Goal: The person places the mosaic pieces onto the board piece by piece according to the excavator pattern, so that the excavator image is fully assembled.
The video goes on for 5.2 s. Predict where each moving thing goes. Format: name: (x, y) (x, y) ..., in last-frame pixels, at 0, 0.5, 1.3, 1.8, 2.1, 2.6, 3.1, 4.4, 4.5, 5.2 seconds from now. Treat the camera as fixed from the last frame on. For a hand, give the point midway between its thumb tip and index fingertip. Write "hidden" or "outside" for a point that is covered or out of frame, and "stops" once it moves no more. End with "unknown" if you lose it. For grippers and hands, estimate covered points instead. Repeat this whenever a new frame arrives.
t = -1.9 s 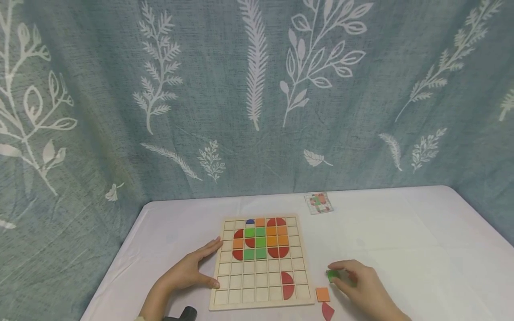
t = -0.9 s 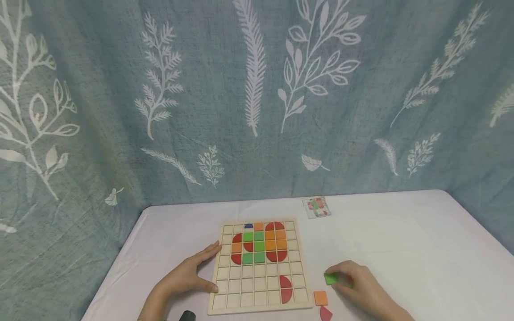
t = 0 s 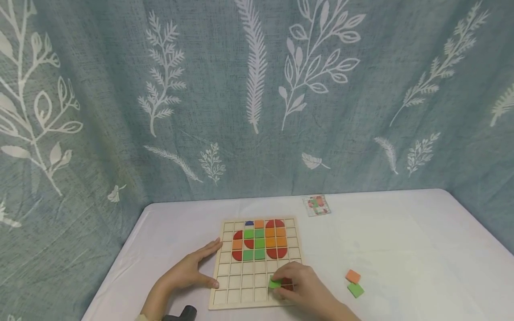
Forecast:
green square tile: (275, 284) (260, 293) stops
light orange square tile: (353, 276) (353, 276) (353, 276) (353, 276) (353, 276) (353, 276) (350, 276) (300, 275) (292, 277) (272, 295)
right hand: (262, 282) (248, 291) (246, 291) (272, 271) (297, 261) (333, 264) (332, 272) (285, 270) (276, 273) (257, 291)

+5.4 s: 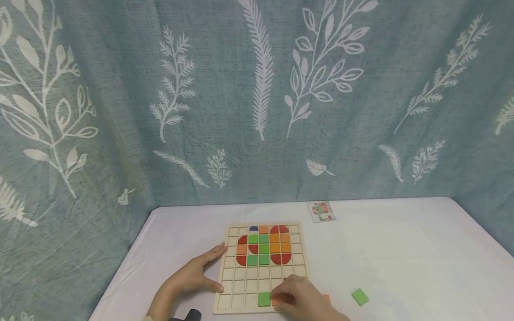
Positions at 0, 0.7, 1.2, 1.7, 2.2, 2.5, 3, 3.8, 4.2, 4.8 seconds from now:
red quarter-circle tile: (328, 315) (328, 315) (328, 315) (328, 317) (327, 317) (305, 301) (258, 291) (251, 297) stops
right hand: (261, 295) (257, 300) (299, 288) (309, 317) (307, 317) (288, 301) (245, 290) (239, 295) (260, 281) (305, 294)

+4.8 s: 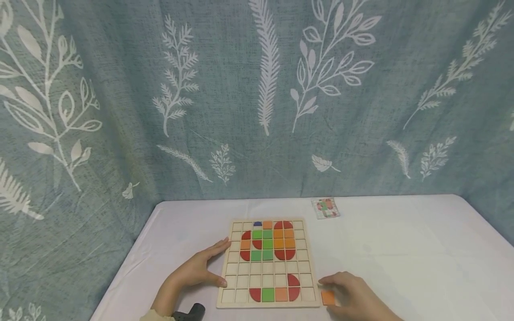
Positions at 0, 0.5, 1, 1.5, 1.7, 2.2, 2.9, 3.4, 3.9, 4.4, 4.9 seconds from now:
orange square tile: (328, 298) (321, 284) (274, 275) (258, 269) stops
green square tile: (365, 294) (365, 294) (365, 294) (365, 294) (365, 294) (365, 294) (365, 294) (365, 295) (354, 288) (296, 273) (262, 275)
right hand: (309, 291) (305, 280) (261, 273) (245, 267) (244, 267) (245, 276) (325, 271) (345, 287) (335, 284) (282, 270) (248, 273)

